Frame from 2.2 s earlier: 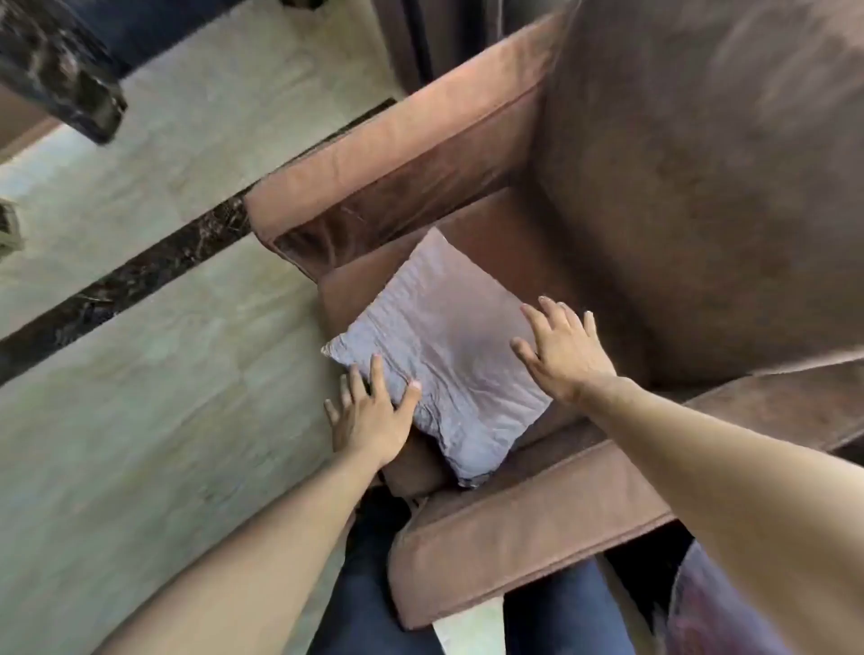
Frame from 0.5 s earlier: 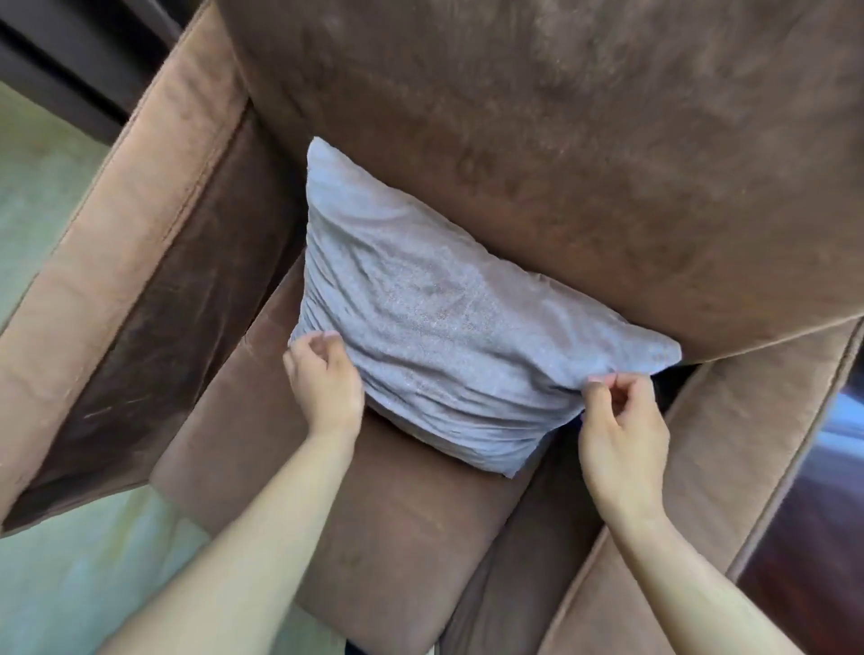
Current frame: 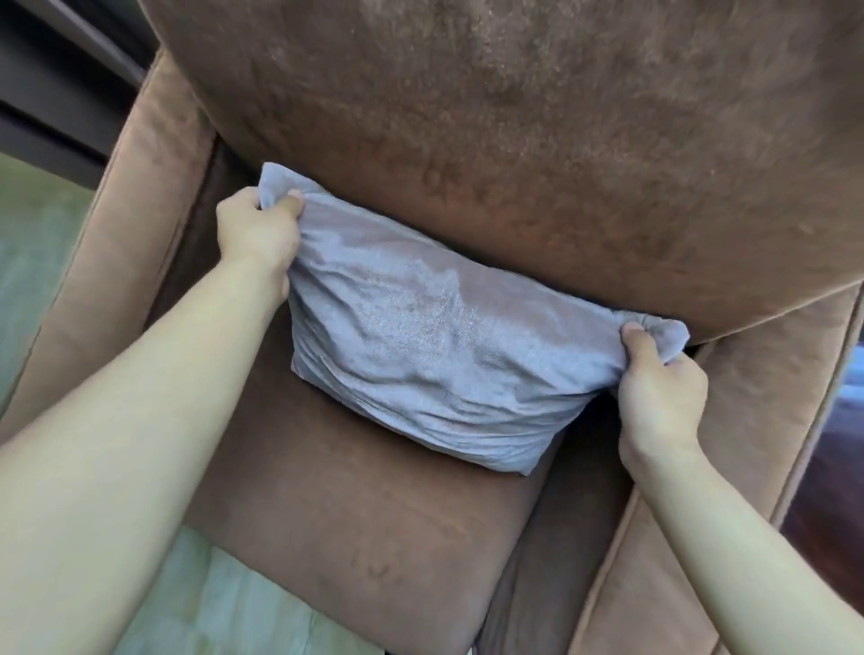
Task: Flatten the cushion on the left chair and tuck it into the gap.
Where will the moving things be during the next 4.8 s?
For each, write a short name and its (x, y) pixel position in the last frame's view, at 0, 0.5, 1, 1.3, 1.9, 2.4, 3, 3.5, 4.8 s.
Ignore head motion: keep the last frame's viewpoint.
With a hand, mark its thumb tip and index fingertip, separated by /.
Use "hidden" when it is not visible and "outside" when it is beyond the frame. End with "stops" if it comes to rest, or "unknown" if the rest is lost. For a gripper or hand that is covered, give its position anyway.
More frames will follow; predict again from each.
wrinkled grey velvet cushion: (448, 331) (448, 322) (448, 313) (444, 321) (442, 326) (451, 330) (423, 336) (423, 336) (414, 326)
left hand: (301, 191)/(297, 210) (290, 350)/(296, 336) (338, 365)/(350, 367) (318, 372)/(338, 387) (528, 505)/(530, 483) (524, 475)/(526, 470) (475, 494)/(482, 493) (298, 381)/(318, 384) (305, 371)/(322, 385)
right hand: (631, 322)/(616, 338) (568, 414)/(563, 390) (514, 461)/(522, 455) (514, 449)/(509, 448) (628, 373)/(639, 351) (710, 300)/(700, 309) (627, 329)/(623, 299) (275, 228)/(291, 166) (257, 147)/(276, 152)

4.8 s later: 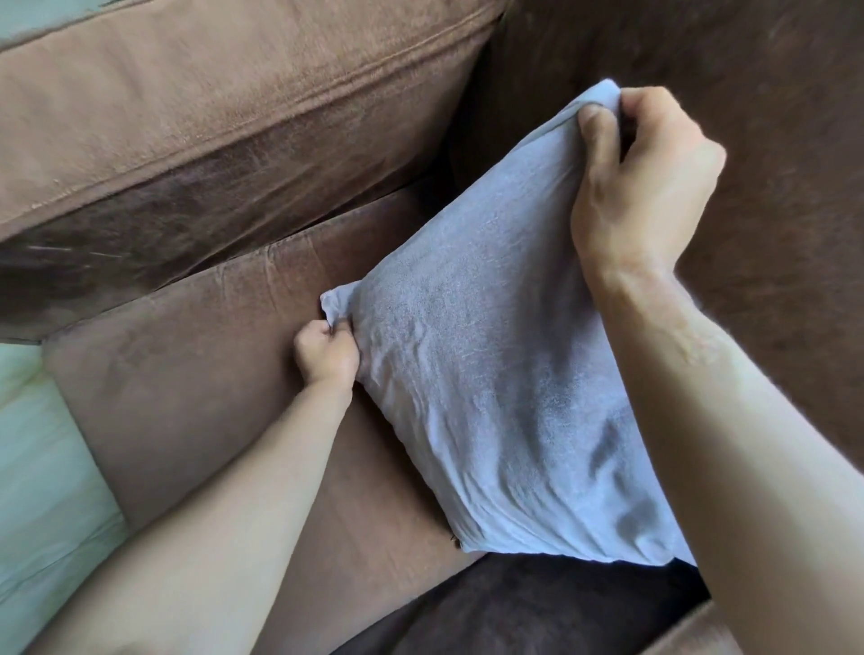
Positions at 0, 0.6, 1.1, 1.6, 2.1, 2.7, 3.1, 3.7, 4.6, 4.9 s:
wrinkled grey velvet cushion: (513, 365) (518, 372) (518, 372) (510, 392) (541, 382) (541, 385) (524, 380) stops
left hand: (340, 310)/(345, 337) (366, 396)/(383, 403) (346, 367)/(341, 381) (602, 129)/(560, 143) (583, 117)/(536, 153) (573, 122)/(523, 142) (671, 256)/(633, 316) (657, 289)/(670, 324) (547, 608)/(551, 492) outside
right hand: (613, 94)/(602, 112) (636, 269)/(642, 256) (698, 352)/(697, 331) (599, 321)/(629, 273) (797, 563)/(746, 558) (797, 521)/(747, 522) (731, 453)/(713, 445) (709, 426)/(683, 403) outside/(760, 629) outside

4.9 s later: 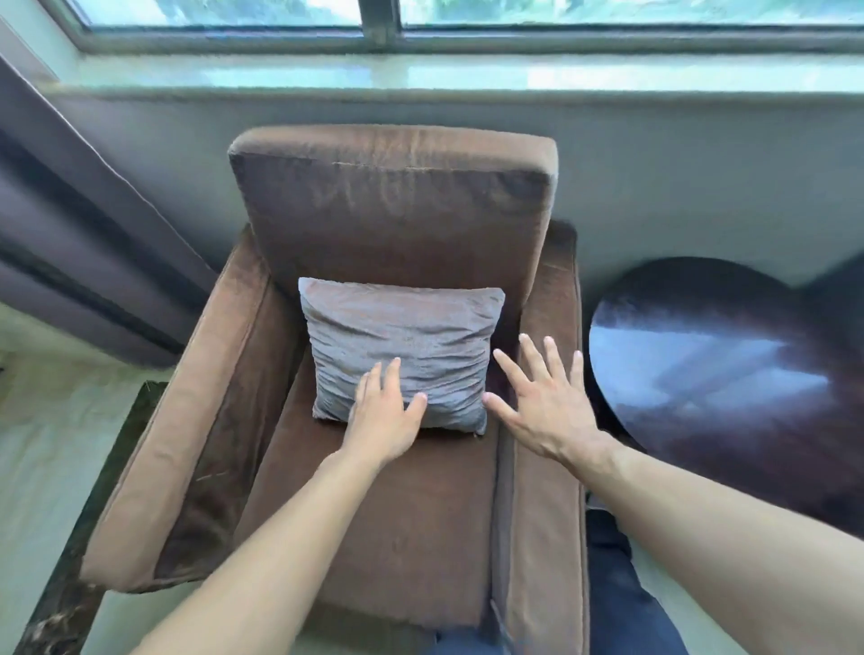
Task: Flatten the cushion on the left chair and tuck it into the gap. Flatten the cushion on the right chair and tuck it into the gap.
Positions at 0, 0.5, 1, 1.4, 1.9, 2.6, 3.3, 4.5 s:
left hand: (425, 393)/(398, 358) (780, 503)/(714, 419) outside outside outside outside outside outside
right hand: (494, 394)/(506, 349) outside outside outside outside outside outside outside

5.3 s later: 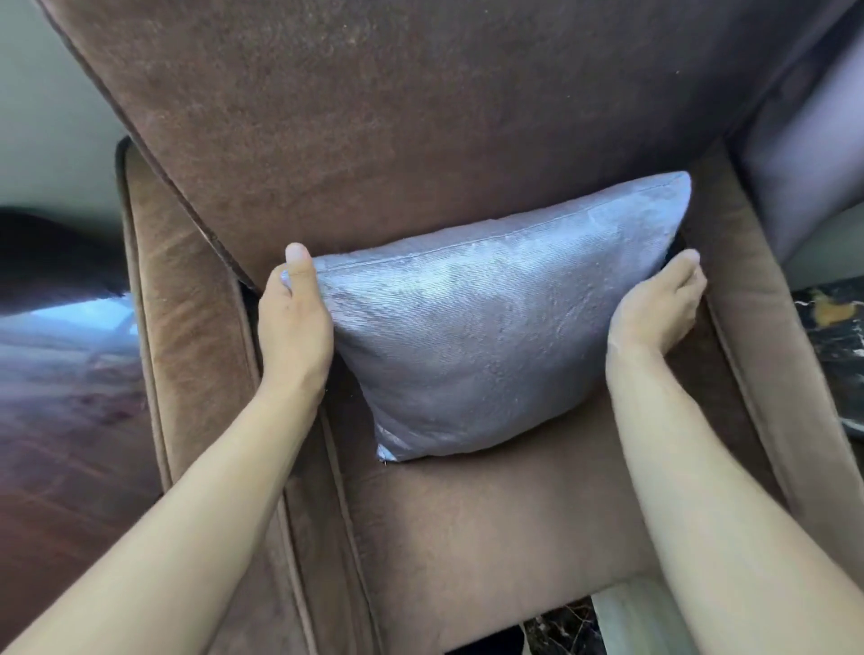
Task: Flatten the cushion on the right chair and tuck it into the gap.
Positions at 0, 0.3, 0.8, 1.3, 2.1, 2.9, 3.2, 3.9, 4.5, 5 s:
smooth grey velvet cushion: (486, 324) (489, 321) (499, 317) (497, 320) (530, 336) (490, 338) (494, 335) (529, 327) (486, 328) (485, 348)
left hand: (300, 243)/(325, 276) (362, 288)/(340, 286) (330, 264)/(306, 329) (318, 262)/(299, 325) (593, 255)/(581, 203) (675, 179)/(652, 177) (692, 182)/(663, 181) (418, 344)/(422, 274) (360, 355)/(328, 286) (318, 348)/(269, 309)
right hand: (689, 262)/(673, 265) (476, 431)/(487, 423) (385, 419)/(365, 398) (390, 457)/(373, 437) (569, 408)/(579, 402) (601, 351)/(580, 355) (605, 348)/(581, 367) (621, 249)/(641, 207) (553, 242)/(553, 209) (597, 234)/(627, 193)

